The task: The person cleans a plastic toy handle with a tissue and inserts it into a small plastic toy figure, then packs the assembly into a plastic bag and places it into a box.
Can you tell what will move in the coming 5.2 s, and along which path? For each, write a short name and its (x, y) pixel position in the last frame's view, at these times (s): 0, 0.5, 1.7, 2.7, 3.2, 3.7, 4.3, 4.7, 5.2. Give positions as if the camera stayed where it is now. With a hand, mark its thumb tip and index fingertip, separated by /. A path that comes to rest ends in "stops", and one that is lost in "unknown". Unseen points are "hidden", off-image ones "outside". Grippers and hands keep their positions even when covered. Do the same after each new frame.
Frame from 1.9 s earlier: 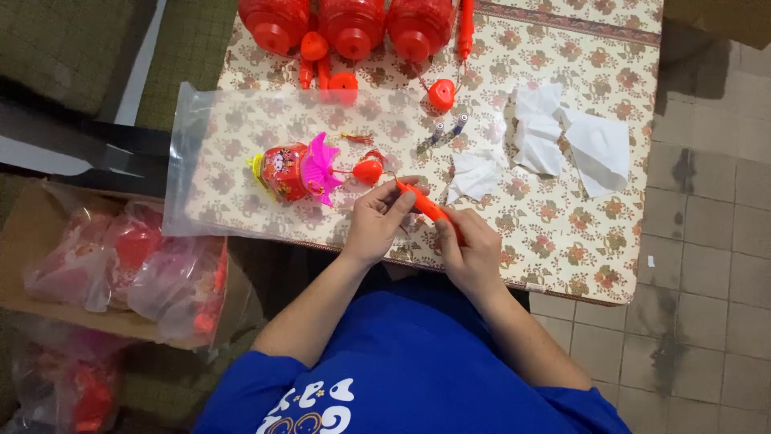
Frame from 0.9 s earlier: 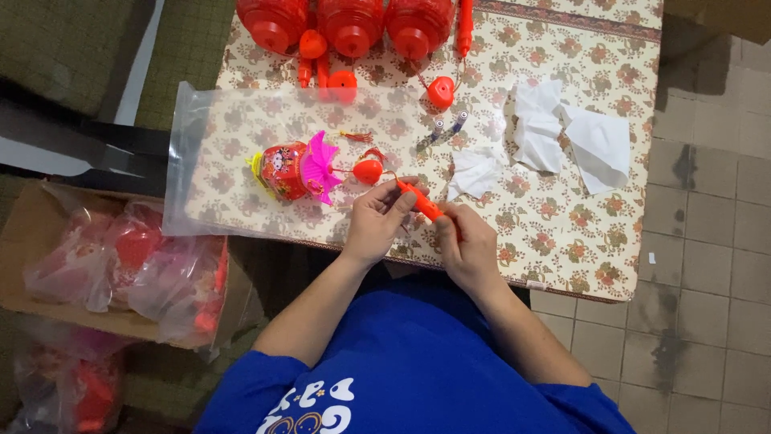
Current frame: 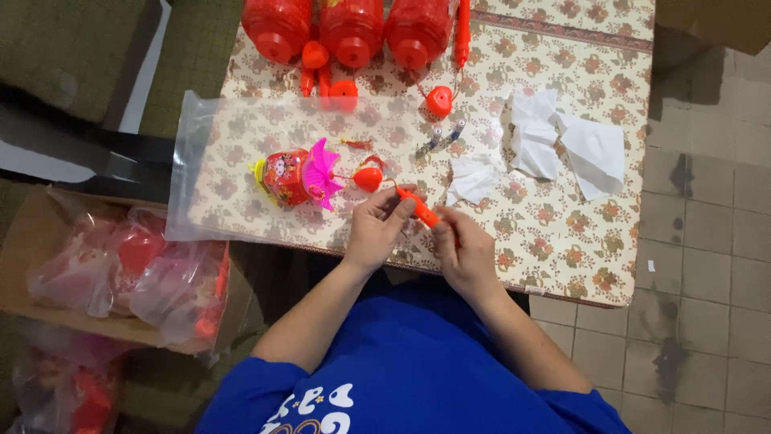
small white tissue: (472, 181) (472, 181) (472, 181) (468, 182) (410, 234) (421, 237) (422, 240) (442, 196) (395, 174)
left hand: (417, 200)/(416, 185) (416, 199)/(415, 184) (416, 199)/(417, 188) (407, 195)/(411, 180) (414, 209)/(423, 195) (406, 202)/(411, 187) (396, 196)/(398, 187) (406, 199)/(407, 183) (408, 198)/(413, 207)
right hand: (437, 225)/(433, 216) (424, 227)/(432, 220) (426, 226)/(431, 224) (462, 191)/(463, 188) (417, 210)/(418, 235) (424, 216)/(426, 245) (430, 233)/(424, 224) (448, 193)/(442, 180) (412, 209)/(392, 181)

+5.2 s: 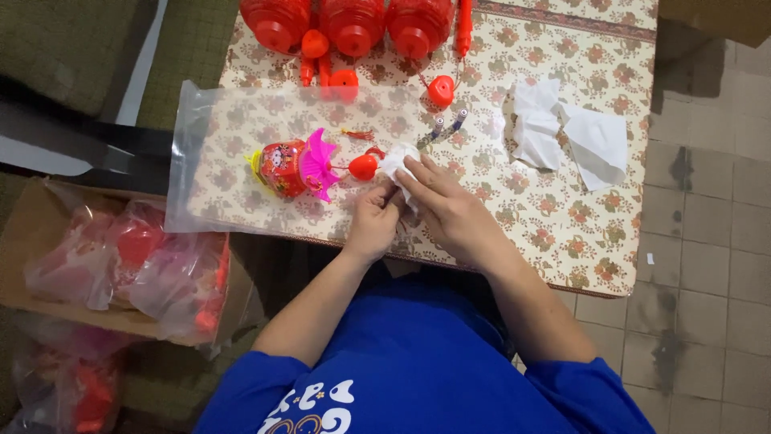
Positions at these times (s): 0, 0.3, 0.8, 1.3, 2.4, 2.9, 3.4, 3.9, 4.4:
red plastic toy handle: (422, 195) (423, 193) (426, 189) (418, 189) (423, 179) (430, 160) (438, 169) (453, 147) (453, 147)
small red toy lantern with pink top and yellow fringe: (290, 168) (290, 168) (290, 168) (290, 168) (290, 168) (296, 167) (290, 149) (308, 137) (308, 137)
small white tissue: (398, 164) (408, 171) (438, 189) (440, 179) hidden (447, 193) (452, 192) (463, 188) (477, 178)
left hand: (411, 189)/(415, 199) (404, 188)/(407, 177) (422, 197)/(428, 181) (414, 190)/(414, 178) (411, 194)/(422, 179) (298, 203)/(292, 131) (300, 176)/(270, 126) (316, 181)/(313, 162) (380, 190)/(366, 161)
right hand: (414, 199)/(395, 172) (422, 202)/(407, 182) (445, 201)/(432, 172) (454, 194)/(439, 179) (442, 188)/(439, 174) (446, 168)/(444, 143) (447, 170)/(448, 149) (450, 208)/(459, 187) (479, 180)/(475, 171)

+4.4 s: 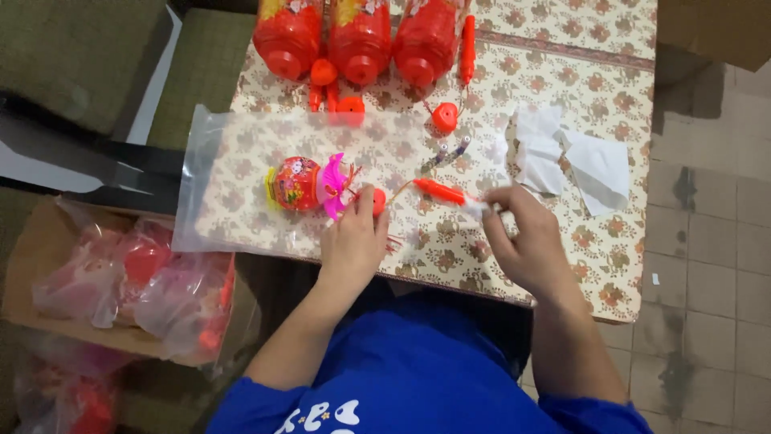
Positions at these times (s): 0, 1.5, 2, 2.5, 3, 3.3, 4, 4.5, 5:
small red toy lantern with pink top and yellow fringe: (302, 184) (302, 184) (302, 184) (302, 184) (302, 184) (302, 184) (302, 184) (302, 184) (344, 206)
small white tissue: (482, 210) (371, 201) (380, 204) (384, 215) (385, 218) (387, 218) (393, 211) (392, 209) (407, 208)
left hand: (386, 217)/(373, 189) (362, 215)/(361, 193) (386, 233)/(377, 193) (383, 242)/(377, 196) (379, 246)/(376, 205) (383, 245)/(381, 204) (382, 236)/(381, 198) (402, 247)/(383, 198) (337, 187)/(293, 170)
right hand: (484, 211)/(480, 202) (382, 220)/(368, 209) (388, 220)/(376, 192) (390, 228)/(375, 200) (394, 221)/(382, 205) (388, 227)/(380, 203) (400, 219)/(390, 204) (396, 222)/(384, 194) (410, 222)/(396, 199)

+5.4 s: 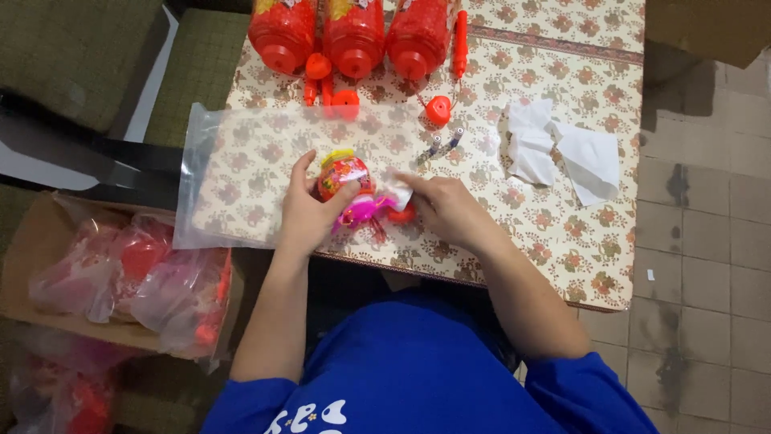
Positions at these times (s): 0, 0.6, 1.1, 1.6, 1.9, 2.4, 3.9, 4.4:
small red toy lantern with pink top and yellow fringe: (346, 186) (341, 182) (365, 203) (387, 180) (401, 180) (374, 192) (377, 189) (368, 190)
small white tissue: (396, 192) (363, 166) (401, 171) (422, 161) (436, 169) (397, 187) (410, 183) (396, 169)
left hand: (369, 190)/(316, 153) (381, 209)/(325, 154) (389, 233)/(352, 162) (405, 227)/(353, 163) (397, 233)/(359, 157) (386, 247)/(366, 180) (370, 245)/(361, 175) (368, 238)/(364, 183)
right hand: (415, 200)/(394, 180) (380, 205)/(366, 162) (382, 224)/(382, 163) (388, 210)/(400, 142) (390, 203)/(399, 149) (409, 201)/(390, 150) (405, 200)/(411, 176) (395, 207)/(394, 203)

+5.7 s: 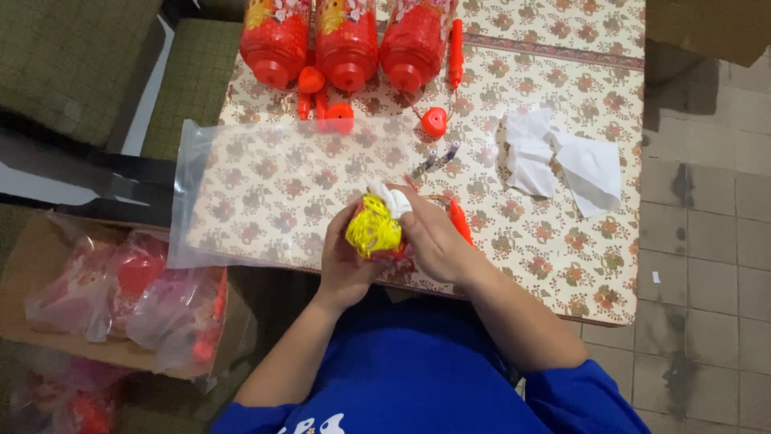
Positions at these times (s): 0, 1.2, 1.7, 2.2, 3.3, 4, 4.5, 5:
small red toy lantern with pink top and yellow fringe: (377, 231) (377, 231) (365, 217) (374, 226) (373, 208) (374, 221) (377, 235) (370, 218)
small white tissue: (390, 199) (392, 203) (382, 204) (380, 207) (385, 175) (391, 178) (393, 198) (377, 186)
left hand: (400, 260)/(356, 203) (376, 250)/(352, 201) (397, 258)/(341, 194) (401, 260)/(360, 205) (360, 221)/(343, 180) (349, 236)/(337, 182) (345, 238)/(351, 193) (383, 247)/(342, 191)
right hand: (411, 214)/(379, 186) (408, 214)/(382, 191) (391, 224)/(370, 184) (393, 219)/(368, 197) (396, 192)/(388, 166) (401, 191)/(396, 197) (409, 203)/(394, 201) (383, 231)/(377, 180)

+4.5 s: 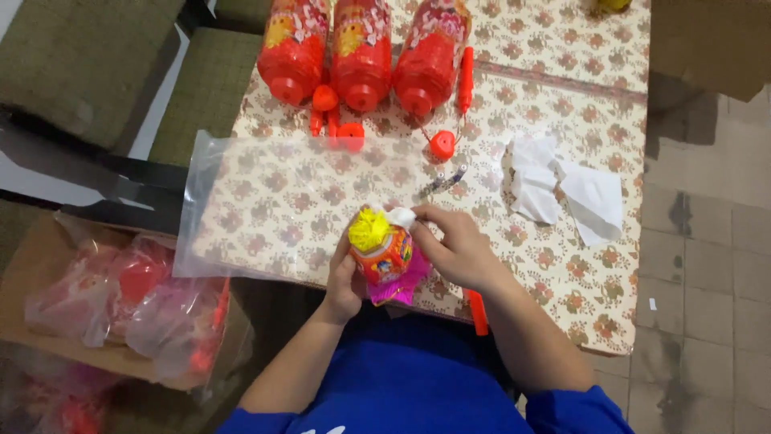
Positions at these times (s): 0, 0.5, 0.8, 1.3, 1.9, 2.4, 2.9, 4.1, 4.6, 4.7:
red plastic toy handle: (476, 307) (476, 307) (476, 307) (476, 307) (476, 307) (476, 307) (476, 307) (437, 253) hidden hidden
small red toy lantern with pink top and yellow fringe: (383, 253) (377, 236) (365, 231) (377, 235) (379, 240) (383, 236) (371, 221) (381, 250) (430, 265) (433, 264)
small white tissue: (400, 217) (385, 205) (387, 207) (385, 197) (380, 195) (383, 194) (406, 193) (475, 196) stops
left hand: (351, 254)/(359, 210) (389, 265)/(350, 207) (353, 250)/(328, 205) (377, 255)/(352, 194) (367, 257)/(365, 208) (371, 263)/(370, 199) (360, 241)/(352, 193) (387, 249)/(385, 238) (417, 318)/(447, 295) (397, 308)/(424, 281)
right hand: (416, 223)/(401, 220) (390, 250)/(387, 199) (401, 243)/(389, 204) (405, 235)/(393, 203) (405, 238)/(392, 206) (396, 258)/(388, 210) (410, 214)/(405, 203) (438, 239)/(435, 226) (438, 253)/(425, 220) (440, 258)/(429, 218)

